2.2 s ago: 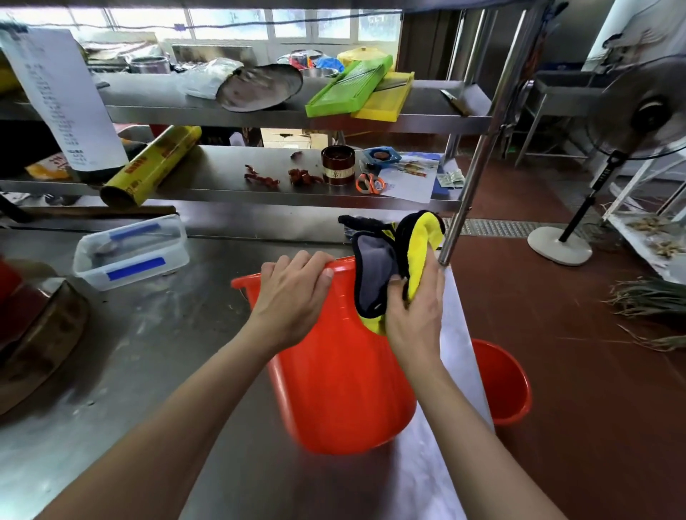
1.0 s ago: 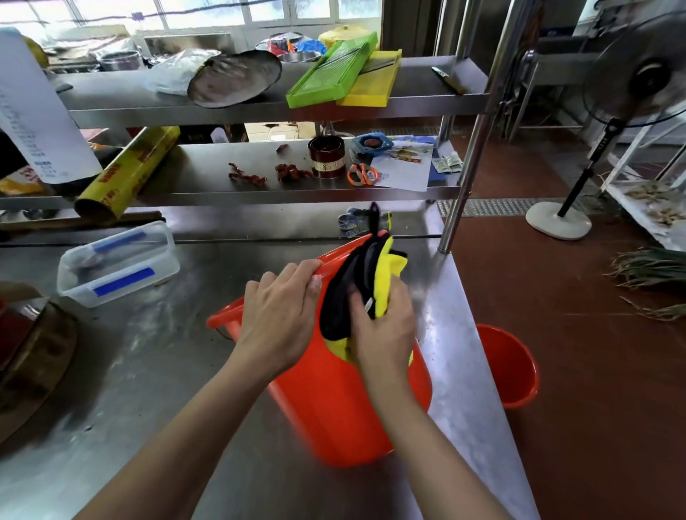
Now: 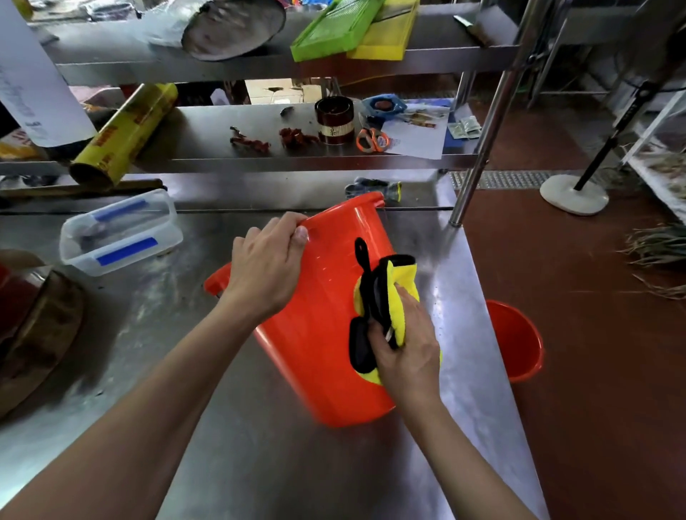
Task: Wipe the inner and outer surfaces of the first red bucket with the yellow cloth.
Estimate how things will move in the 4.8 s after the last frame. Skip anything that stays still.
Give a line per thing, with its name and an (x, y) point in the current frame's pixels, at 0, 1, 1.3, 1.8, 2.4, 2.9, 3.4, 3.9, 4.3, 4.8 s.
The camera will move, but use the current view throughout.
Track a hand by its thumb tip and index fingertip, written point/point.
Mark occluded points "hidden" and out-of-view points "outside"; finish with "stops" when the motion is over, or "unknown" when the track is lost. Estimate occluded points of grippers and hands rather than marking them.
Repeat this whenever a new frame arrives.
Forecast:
red plastic bucket with wire handle: (319, 311) (329, 325) (324, 324) (326, 307) (320, 314) (311, 315) (310, 317) (303, 329) (305, 337) (302, 338)
yellow and black cloth: (384, 309) (357, 266) (353, 266) (400, 349) (362, 271) (335, 315) (338, 334) (360, 320) (350, 293) (365, 335)
left hand: (301, 226)/(305, 223) (309, 225)/(315, 224) (301, 226)/(304, 230) (299, 219)/(309, 224) (282, 228)/(298, 233) (287, 218)/(277, 248) (324, 208)/(317, 236) (323, 224)/(310, 255) (325, 234)/(311, 252) (315, 241)/(312, 238)
right hand: (376, 320)/(399, 286) (338, 272)/(357, 237) (340, 282)/(356, 244) (393, 360)/(415, 323) (342, 279)/(365, 240) (318, 335)/(329, 292) (324, 357)/(337, 312) (343, 325)/(373, 279) (332, 305)/(361, 260) (353, 349)/(378, 300)

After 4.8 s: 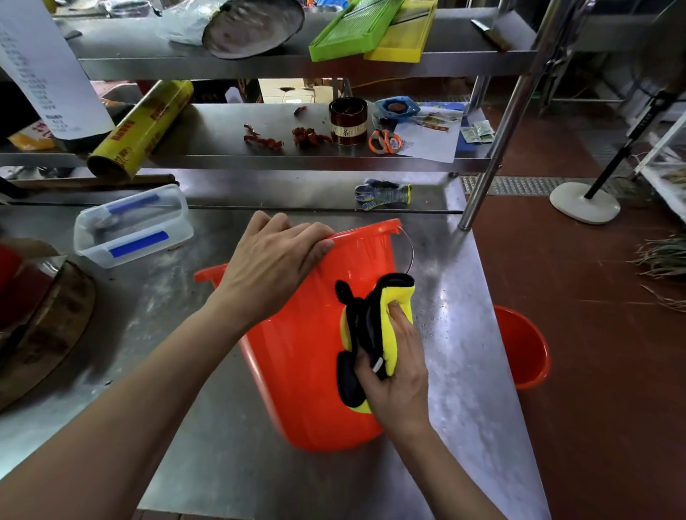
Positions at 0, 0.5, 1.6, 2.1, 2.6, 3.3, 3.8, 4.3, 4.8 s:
red plastic bucket with wire handle: (313, 335) (316, 340) (306, 335) (315, 336) (312, 343) (301, 332) (302, 333) (298, 334) (293, 341)
yellow and black cloth: (375, 335) (390, 374) (368, 331) (396, 376) (364, 288) (371, 356) (378, 373) (354, 394) (346, 406)
left hand: (330, 239)/(326, 236) (328, 242)/(321, 247) (310, 236)/(306, 245) (317, 236)/(312, 247) (322, 239)/(316, 252) (286, 232)/(290, 244) (283, 239)/(303, 229) (309, 235)/(311, 221) (315, 226)/(314, 230)
right hand: (362, 348)/(390, 300) (379, 383)/(407, 338) (354, 344)/(383, 300) (387, 385)/(407, 345) (343, 291)/(378, 256) (360, 369)/(388, 323) (366, 387)/(392, 338) (343, 414)/(360, 363) (339, 425)/(349, 374)

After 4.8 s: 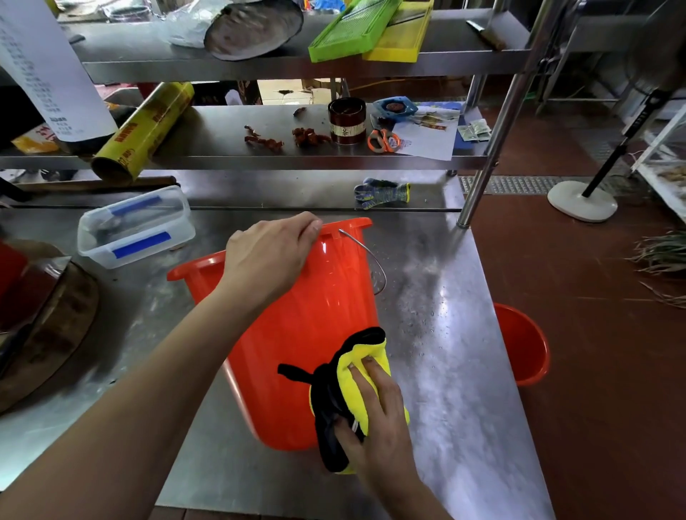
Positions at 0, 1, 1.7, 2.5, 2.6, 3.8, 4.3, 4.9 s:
red plastic bucket with wire handle: (298, 330) (279, 343) (279, 332) (271, 343) (269, 343) (266, 340) (276, 345) (274, 340)
yellow and black cloth: (349, 395) (318, 295) (354, 376) (307, 297) (305, 300) (348, 343) (355, 280) (347, 275)
left hand: (318, 219)/(316, 223) (291, 233)/(280, 247) (278, 224)/(262, 245) (268, 230)/(255, 249) (264, 231)/(250, 251) (237, 241)/(235, 260) (251, 248)/(253, 264) (263, 249)/(278, 243)
right hand: (343, 413)/(352, 363) (297, 298)/(327, 257) (345, 390)/(369, 338) (284, 310)/(306, 262) (284, 312)/(303, 263) (346, 348)/(348, 312) (358, 287)/(371, 236) (359, 288)/(346, 229)

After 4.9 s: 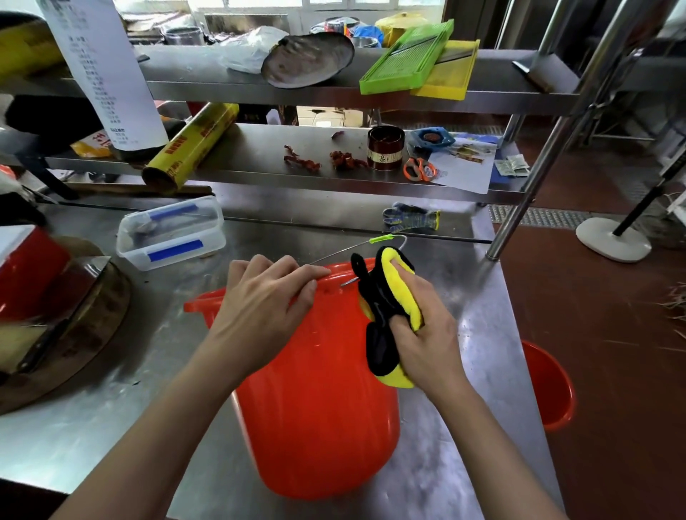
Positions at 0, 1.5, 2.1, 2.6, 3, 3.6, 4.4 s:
red plastic bucket with wire handle: (313, 370) (320, 349) (317, 344) (317, 341) (320, 336) (312, 337) (299, 335)
yellow and black cloth: (388, 309) (378, 331) (379, 323) (367, 325) (364, 321) (370, 334) (330, 314)
left hand: (311, 278)/(322, 271) (336, 307)/(339, 240) (335, 319)/(339, 258) (311, 280)/(305, 254) (310, 265)/(306, 246) (319, 264)/(307, 264) (305, 253)/(281, 265)
right hand: (399, 322)/(391, 263) (379, 354)/(367, 279) (391, 335)/(371, 263) (379, 314)/(355, 250) (379, 314)/(361, 248) (393, 336)/(401, 289) (322, 318)/(351, 272)

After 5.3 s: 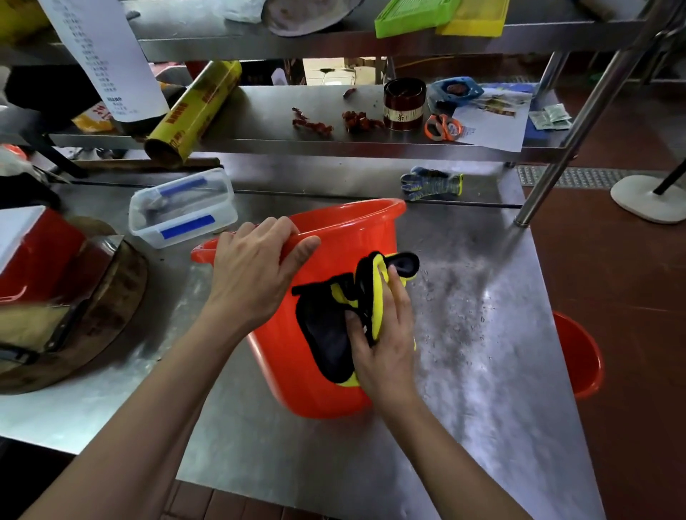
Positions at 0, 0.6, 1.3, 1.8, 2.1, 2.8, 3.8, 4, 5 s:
red plastic bucket with wire handle: (316, 309) (304, 307) (303, 310) (296, 315) (290, 320) (311, 342) (310, 335) (305, 336) (308, 328)
yellow and black cloth: (348, 315) (338, 308) (359, 361) (341, 350) (334, 357) (361, 383) (357, 368) (346, 337) (364, 399)
left hand: (313, 236)/(292, 250) (282, 242)/(269, 255) (270, 249)/(261, 259) (256, 249)/(266, 244) (303, 238)/(280, 255) (324, 249)/(302, 262) (323, 258)/(312, 201) (319, 252)/(317, 204) (306, 253)/(303, 212)
right hand: (352, 309)/(384, 266) (340, 306)/(363, 265) (360, 355)/(385, 314) (345, 345)/(368, 303) (338, 353)/(359, 310) (373, 376)/(395, 329) (357, 371)/(379, 317) (339, 342)/(359, 287) (370, 404)/(392, 353)

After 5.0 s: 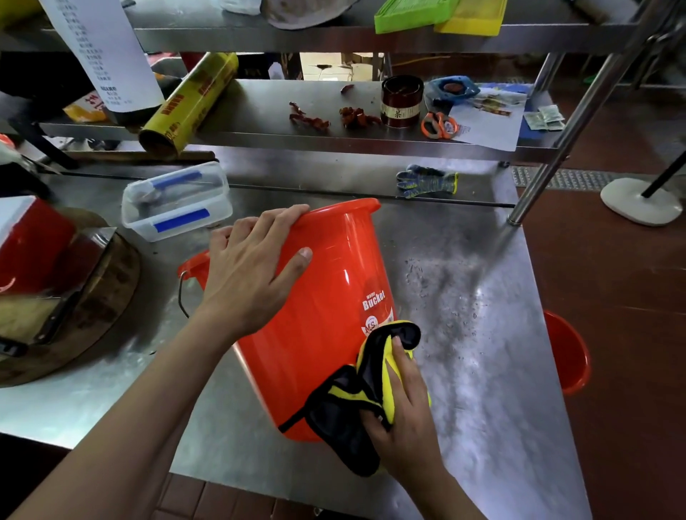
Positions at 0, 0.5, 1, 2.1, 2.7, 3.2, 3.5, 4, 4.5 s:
red plastic bucket with wire handle: (305, 319) (304, 325) (288, 326) (293, 341) (287, 338) (287, 332) (275, 328) (260, 331) (263, 343)
yellow and black cloth: (359, 391) (342, 325) (330, 322) (332, 328) (319, 328) (340, 398) (321, 393) (313, 409) (319, 418)
left hand: (305, 245)/(301, 205) (303, 247)/(303, 209) (275, 253)/(272, 216) (264, 250)/(277, 236) (241, 250)/(257, 237) (231, 245)/(250, 236) (209, 235)/(218, 247) (289, 213)/(271, 218) (297, 222)/(276, 239)
right hand: (364, 397)/(387, 346) (331, 329)/(357, 269) (324, 327)/(353, 261) (329, 319)/(368, 265) (315, 337)/(351, 275) (338, 407)/(366, 345) (314, 404)/(340, 337) (294, 439)/(310, 364) (322, 431)/(333, 369)

